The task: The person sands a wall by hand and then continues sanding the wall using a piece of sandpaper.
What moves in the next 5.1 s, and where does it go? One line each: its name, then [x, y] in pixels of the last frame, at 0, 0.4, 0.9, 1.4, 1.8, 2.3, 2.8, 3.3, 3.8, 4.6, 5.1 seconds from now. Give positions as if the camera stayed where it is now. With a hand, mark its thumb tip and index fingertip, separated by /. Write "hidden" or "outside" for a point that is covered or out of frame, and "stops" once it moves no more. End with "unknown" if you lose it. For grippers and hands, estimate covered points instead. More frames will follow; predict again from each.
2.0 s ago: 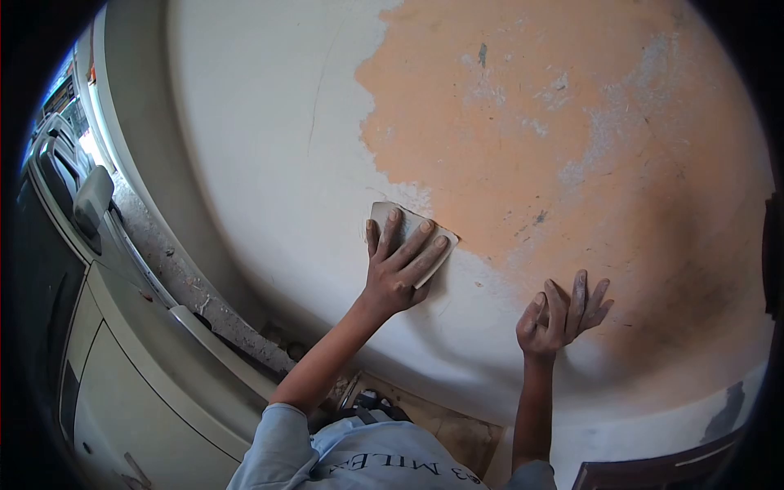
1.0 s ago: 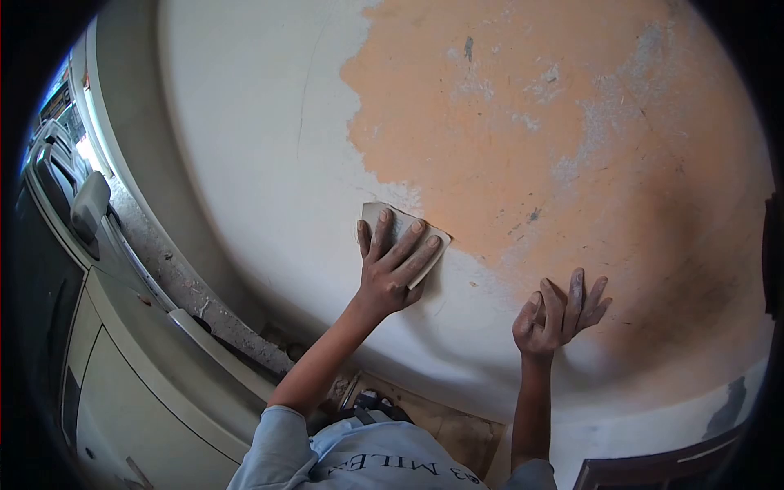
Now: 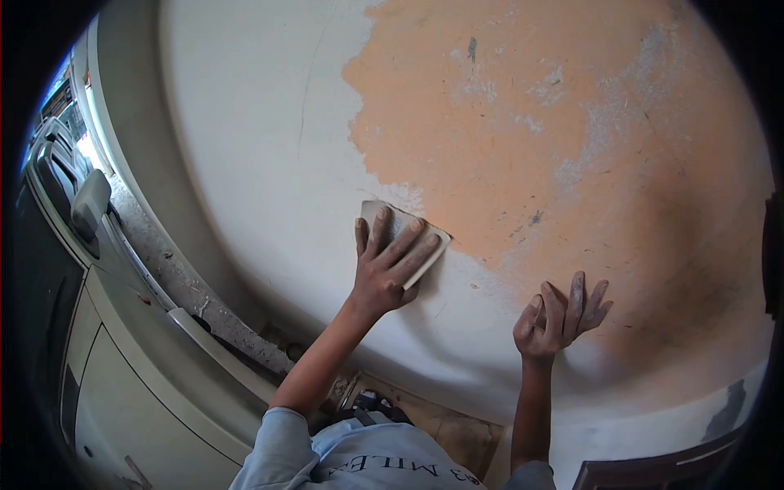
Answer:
folded piece of sandpaper: [401, 238] [362, 202] [380, 231] [343, 200] [350, 207] [373, 220] [363, 208] [408, 249] [382, 237] [345, 176] [388, 212]
left hand: [413, 266]/[433, 238] [387, 226]/[395, 190] [394, 248]/[405, 218] [369, 215]/[372, 179] [377, 222]/[379, 185] [392, 247]/[409, 215] [399, 226]/[401, 189] [419, 273]/[435, 247] [417, 260]/[426, 235] [385, 196]/[373, 153] [411, 242]/[424, 204]
right hand: [542, 298]/[544, 284] [542, 298]/[544, 284] [542, 298]/[543, 283] [542, 299]/[545, 285] [543, 299]/[545, 286] [542, 299]/[545, 285] [542, 299]/[544, 285] [540, 300]/[542, 284] [542, 300]/[541, 284] [536, 296]/[536, 279] [484, 237]/[473, 214]

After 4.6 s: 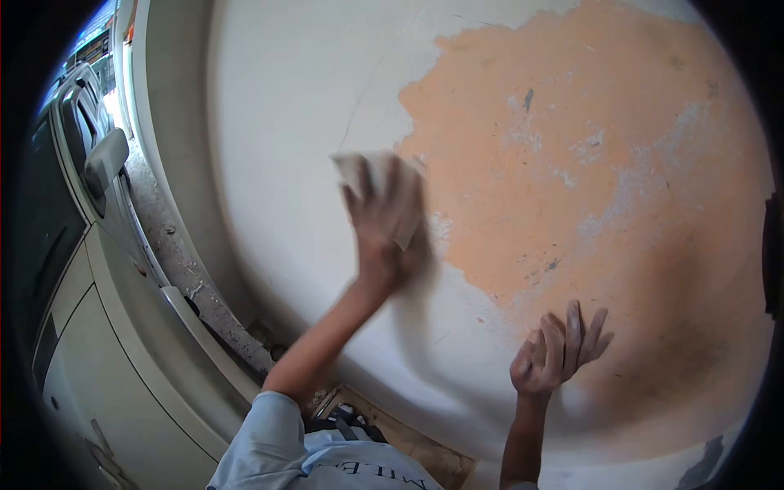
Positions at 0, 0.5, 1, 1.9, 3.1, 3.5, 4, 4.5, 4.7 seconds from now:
folded piece of sandpaper: [379, 192] [411, 235] [383, 237] [345, 190] [347, 163] [361, 175] [406, 234] [350, 148] [381, 188]
left hand: [414, 219]/[409, 175] [427, 267]/[448, 233] [395, 265]/[411, 235] [397, 224]/[394, 184] [386, 182]/[375, 136] [402, 199]/[393, 152] [422, 267]/[437, 225] [386, 171]/[383, 125] [414, 212]/[418, 169]
right hand: [539, 336]/[542, 320] [502, 273]/[496, 251] stops

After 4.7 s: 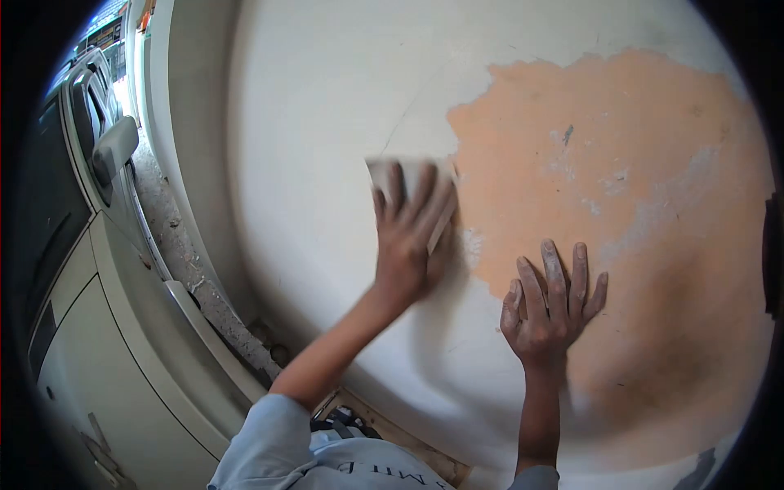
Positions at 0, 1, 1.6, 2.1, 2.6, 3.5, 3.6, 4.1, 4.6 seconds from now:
folded piece of sandpaper: [410, 198] [396, 122] [398, 112] [397, 116] [400, 209] [384, 156] [381, 175] [479, 48] [459, 46]
left hand: [440, 224]/[448, 183] [425, 148]/[431, 101] [430, 139]/[435, 91] [428, 143]/[434, 97] [423, 223]/[430, 185] [410, 182]/[417, 138] [405, 197]/[413, 154] [508, 101]/[525, 45] [497, 86]/[497, 35]

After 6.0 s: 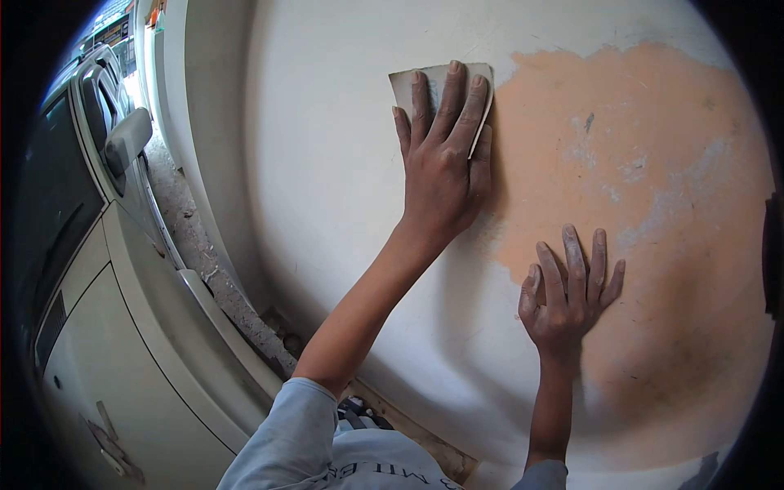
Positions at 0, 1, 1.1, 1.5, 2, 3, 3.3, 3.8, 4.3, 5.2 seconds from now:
folded piece of sandpaper: [442, 107] [394, 202] [424, 136] [421, 148] [413, 146] [431, 131] [444, 85] [395, 164] [384, 211] [407, 227]
left hand: [479, 127]/[483, 82] [422, 210]/[420, 174] [457, 157]/[460, 113] [451, 160]/[458, 118] [446, 161]/[454, 121] [459, 160]/[466, 115] [475, 119]/[484, 70] [428, 183]/[426, 138] [409, 222]/[409, 185] [422, 236]/[425, 196]

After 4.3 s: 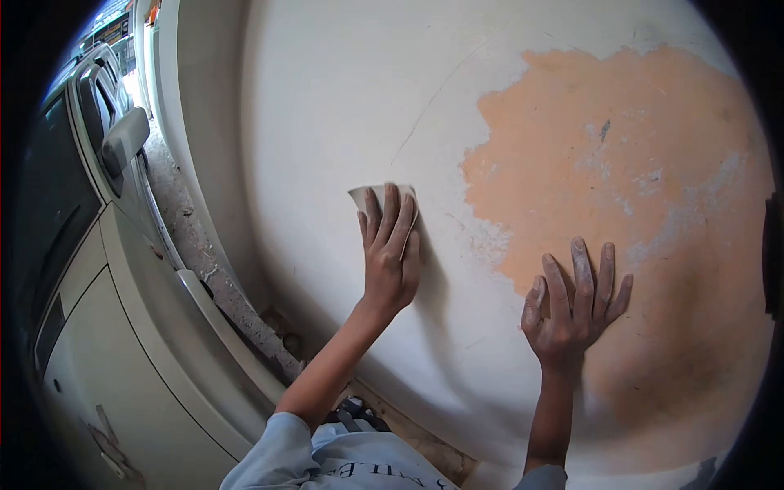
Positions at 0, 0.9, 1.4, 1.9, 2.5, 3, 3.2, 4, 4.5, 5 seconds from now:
folded piece of sandpaper: [385, 217] [409, 233] [421, 222] [428, 243] [368, 134] [423, 88] [448, 237] [405, 106] [407, 157] [461, 265]
left hand: [411, 228]/[412, 189] [425, 242]/[428, 201] [444, 237]/[446, 197] [448, 254]/[449, 214] [411, 174]/[400, 131] [466, 135]/[463, 82] [471, 248]/[479, 206] [445, 151]/[443, 101] [445, 193]/[448, 150] [472, 282]/[490, 248]

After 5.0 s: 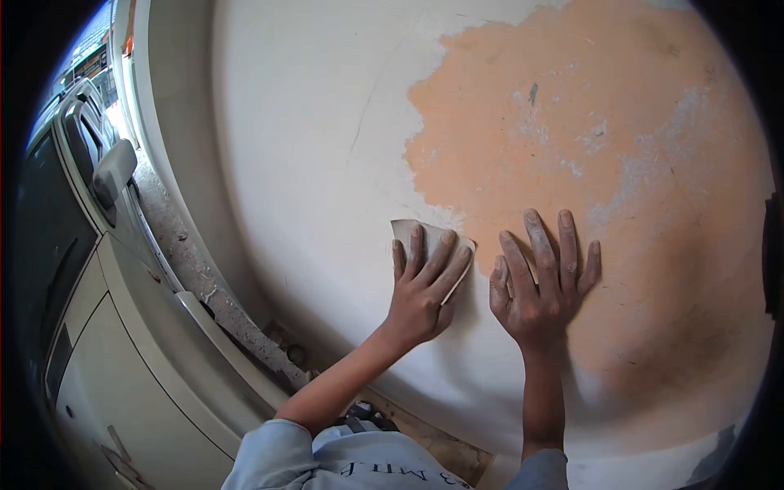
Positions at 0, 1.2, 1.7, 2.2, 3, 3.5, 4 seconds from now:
folded piece of sandpaper: [430, 255] [389, 71] [435, 149] [423, 131] [429, 102] [500, 99] [465, 23]
left hand: [444, 271]/[456, 235] [437, 121]/[441, 68] [461, 166]/[472, 116] [454, 149]/[458, 96] [459, 122]/[462, 68] [515, 128]/[536, 73] [502, 67]/[517, 7]

